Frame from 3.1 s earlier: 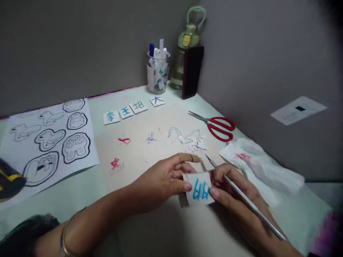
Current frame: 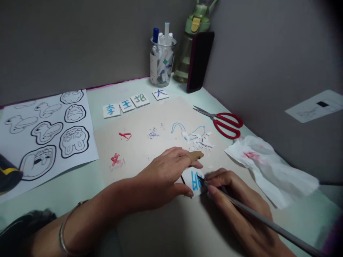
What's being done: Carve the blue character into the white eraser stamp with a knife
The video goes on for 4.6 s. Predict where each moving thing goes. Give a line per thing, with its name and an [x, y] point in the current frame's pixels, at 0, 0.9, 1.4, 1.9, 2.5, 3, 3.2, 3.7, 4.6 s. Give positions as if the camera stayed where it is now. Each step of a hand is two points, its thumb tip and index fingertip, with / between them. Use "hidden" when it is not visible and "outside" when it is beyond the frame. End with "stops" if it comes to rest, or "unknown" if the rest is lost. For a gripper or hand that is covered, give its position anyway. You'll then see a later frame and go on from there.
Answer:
silver craft knife: [263, 218] [262, 221] [262, 221] [261, 221] [259, 222] [260, 223] [262, 219] [257, 220] [252, 225]
left hand: [194, 194]/[209, 157] [195, 196]/[206, 160] [194, 194]/[204, 160] [195, 196]/[204, 161] [194, 195]/[205, 162] stops
right hand: [209, 183]/[212, 194] [212, 185]/[212, 197] [214, 187]/[213, 199] [212, 187]/[211, 198] [214, 188]/[212, 200] [214, 192]/[213, 205] [215, 189]/[215, 200] [213, 189]/[212, 198] [213, 193]/[211, 204]

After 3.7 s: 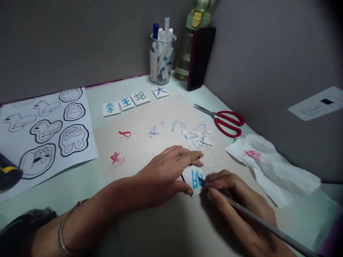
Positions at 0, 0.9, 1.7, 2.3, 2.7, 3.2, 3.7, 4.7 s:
silver craft knife: [257, 218] [252, 223] [252, 224] [251, 225] [251, 224] [251, 225] [252, 226] [229, 206]
right hand: [213, 187]/[213, 196] [214, 192]/[211, 202] [214, 193]/[213, 203] [215, 193]/[212, 204] [215, 194]/[212, 204] [215, 194]/[213, 206] [217, 196]/[217, 210] [204, 190]/[199, 185]

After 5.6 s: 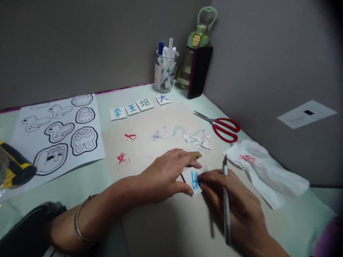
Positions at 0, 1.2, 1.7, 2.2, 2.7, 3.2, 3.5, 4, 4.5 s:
white eraser stamp with blue character: [192, 180] [192, 180] [192, 179] [194, 179] [200, 179] stops
silver craft knife: [226, 200] [217, 193] [232, 204] [235, 194] [243, 200] [242, 203] [243, 203] [234, 203] [236, 203]
left hand: [194, 195]/[200, 166] [194, 194]/[204, 159] [194, 195]/[204, 160] [194, 191]/[205, 153] [197, 180]/[198, 152] [206, 194]/[200, 155] [202, 185]/[199, 154] [196, 180]/[197, 154] [200, 181]/[200, 154]
right hand: [205, 185]/[201, 180] [205, 182]/[199, 182] [212, 185]/[207, 184] [212, 180]/[211, 170] [212, 181]/[219, 182] [210, 182]/[220, 183] [212, 183]/[223, 184] [207, 187]/[216, 189] [212, 181]/[218, 184]

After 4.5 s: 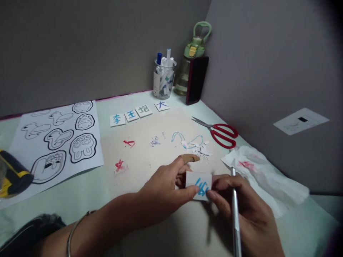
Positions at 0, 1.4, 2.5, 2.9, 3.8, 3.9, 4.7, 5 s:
white eraser stamp with blue character: [199, 186] [167, 138] [176, 149] [190, 183] stops
silver craft knife: [235, 213] [214, 226] [223, 198] [269, 208] [247, 217] [247, 219] [243, 219] [242, 221]
left hand: [198, 189]/[198, 161] [172, 146]/[158, 120] [177, 160]/[166, 127] [187, 192]/[199, 159] [187, 197]/[197, 159] [186, 195]/[197, 160] [187, 198]/[199, 160] [187, 198]/[199, 161]
right hand: [210, 189]/[216, 192] [198, 233]/[185, 210] [205, 182]/[194, 169] [241, 187]/[224, 180] [208, 191]/[205, 191] [208, 191]/[205, 193] [205, 191]/[203, 195] [207, 192]/[205, 198]

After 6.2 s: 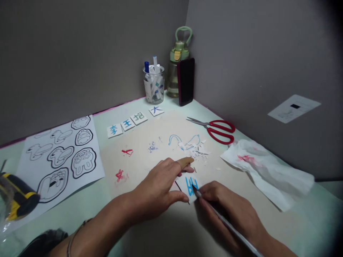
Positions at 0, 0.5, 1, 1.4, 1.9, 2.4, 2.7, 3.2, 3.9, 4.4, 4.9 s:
white eraser stamp with blue character: [188, 188] [188, 188] [189, 188] [190, 188] [197, 188] [195, 185] [192, 179] [191, 181] [184, 182] [187, 184] [189, 184]
silver craft knife: [230, 226] [233, 226] [231, 225] [238, 212] [255, 206] [272, 210] [276, 211] [269, 212] [261, 202] [247, 199] [245, 201]
left hand: [191, 199]/[195, 162] [189, 199]/[194, 162] [189, 198]/[193, 162] [187, 199]/[195, 155] [194, 196]/[189, 157] [191, 193]/[194, 156] [186, 191]/[195, 159] [190, 196]/[201, 163] [184, 192]/[195, 154] [181, 187]/[199, 166] [181, 178]/[196, 168]
right hand: [206, 202]/[201, 207] [206, 199]/[201, 207] [210, 205]/[204, 210] [205, 186]/[204, 181] [206, 181]/[213, 180] [226, 174]/[216, 168] [222, 185]/[214, 191] [216, 188]/[216, 195] [212, 190]/[209, 194] [201, 188]/[200, 196] [199, 188]/[199, 196]

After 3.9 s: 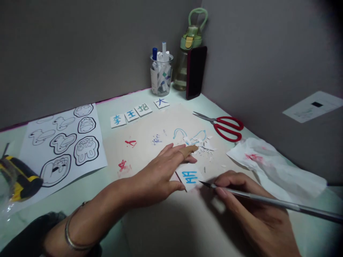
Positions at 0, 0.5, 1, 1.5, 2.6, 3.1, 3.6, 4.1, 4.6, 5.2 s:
white eraser stamp with blue character: [188, 176] [192, 179] [193, 179] [193, 179] [192, 179] [193, 180] [193, 180] [193, 181] [191, 181] [195, 182]
silver craft knife: [272, 202] [257, 197] [255, 199] [250, 197] [251, 204] [252, 204] [254, 204] [251, 200] [251, 197] [261, 210]
left hand: [187, 186]/[201, 149] [184, 181]/[205, 161] [185, 172]/[201, 163] [184, 172]/[201, 163] [184, 171]/[201, 164] [185, 172]/[202, 165] [184, 172]/[201, 165] [182, 176]/[208, 166] [182, 182]/[204, 162] [190, 196]/[200, 164]
right hand: [218, 186]/[215, 190] [206, 183]/[205, 191] [204, 184]/[204, 191] [202, 184]/[200, 190] [202, 188]/[203, 194] [203, 188]/[203, 197] [203, 189]/[205, 198] [204, 185]/[206, 197] [204, 186]/[205, 198] [207, 191]/[209, 202]

